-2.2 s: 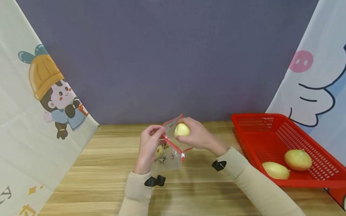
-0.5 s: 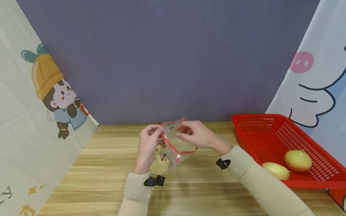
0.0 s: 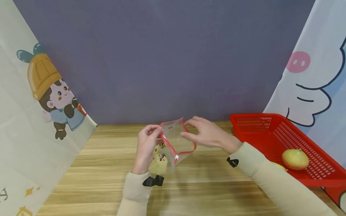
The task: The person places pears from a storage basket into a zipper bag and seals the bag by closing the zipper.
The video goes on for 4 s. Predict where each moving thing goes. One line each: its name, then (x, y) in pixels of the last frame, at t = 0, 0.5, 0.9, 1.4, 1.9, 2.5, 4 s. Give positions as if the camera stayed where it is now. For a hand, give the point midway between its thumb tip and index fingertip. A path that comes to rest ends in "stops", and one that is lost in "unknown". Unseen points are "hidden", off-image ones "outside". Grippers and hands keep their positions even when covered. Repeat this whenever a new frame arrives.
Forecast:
clear zipper bag with red seal: (171, 146) (171, 146) (172, 145) (172, 145) (177, 140) (178, 140) (171, 146)
left hand: (163, 128) (162, 129) (163, 129) (163, 129) (168, 124) (168, 124) (162, 129)
right hand: (184, 131) (192, 127) (201, 124) (215, 121) (231, 113) (247, 116) (275, 135)

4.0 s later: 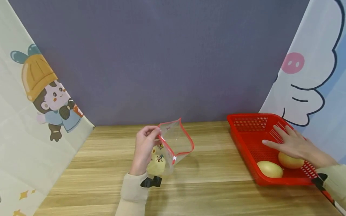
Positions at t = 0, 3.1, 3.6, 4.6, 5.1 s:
yellow pear: (291, 160) hidden (286, 158) (285, 153) (281, 148)

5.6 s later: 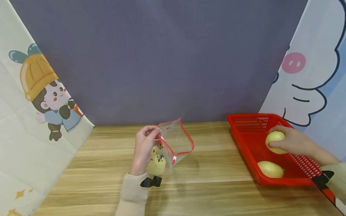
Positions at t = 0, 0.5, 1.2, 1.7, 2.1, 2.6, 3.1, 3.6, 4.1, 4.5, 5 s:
yellow pear: (277, 142) (267, 136) (253, 130) (244, 127) (236, 126) (224, 119) (212, 118) (205, 122) (200, 126) (194, 130) (185, 133)
right hand: (271, 140) (261, 134) (248, 128) (239, 124) (231, 122) (219, 116) (208, 115) (200, 118) (196, 123) (189, 127) (181, 130)

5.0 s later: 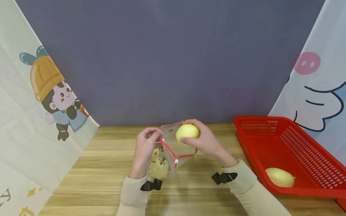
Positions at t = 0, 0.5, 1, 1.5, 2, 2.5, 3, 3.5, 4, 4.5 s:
yellow pear: (188, 135) (183, 139) (180, 142) (174, 149) (167, 158) stops
right hand: (183, 132) (177, 137) (173, 140) (174, 138) (180, 140) (192, 140) (211, 136) (231, 137) (246, 138) (260, 145)

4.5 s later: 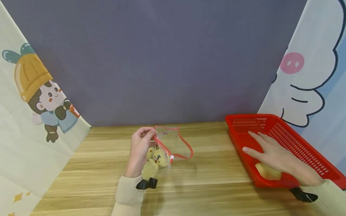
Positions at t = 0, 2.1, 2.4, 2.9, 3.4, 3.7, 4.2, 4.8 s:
yellow pear: (269, 172) (266, 170) (265, 169) (264, 164) (264, 159) (264, 156) (264, 148) (258, 147)
right hand: (249, 142) (256, 172) (256, 169) (257, 162) (259, 155) (259, 151) (260, 142) (255, 140)

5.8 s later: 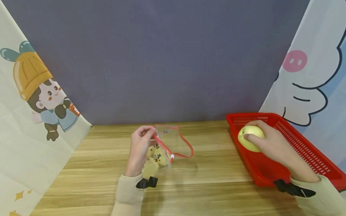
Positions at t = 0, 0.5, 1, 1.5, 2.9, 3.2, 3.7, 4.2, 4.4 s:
yellow pear: (252, 139) (239, 133) (227, 132) (214, 132) (185, 137) (180, 139) (175, 142) (170, 159) (170, 159)
right hand: (249, 131) (236, 126) (224, 125) (212, 125) (181, 133) (176, 135) (171, 136) (174, 139) (177, 135)

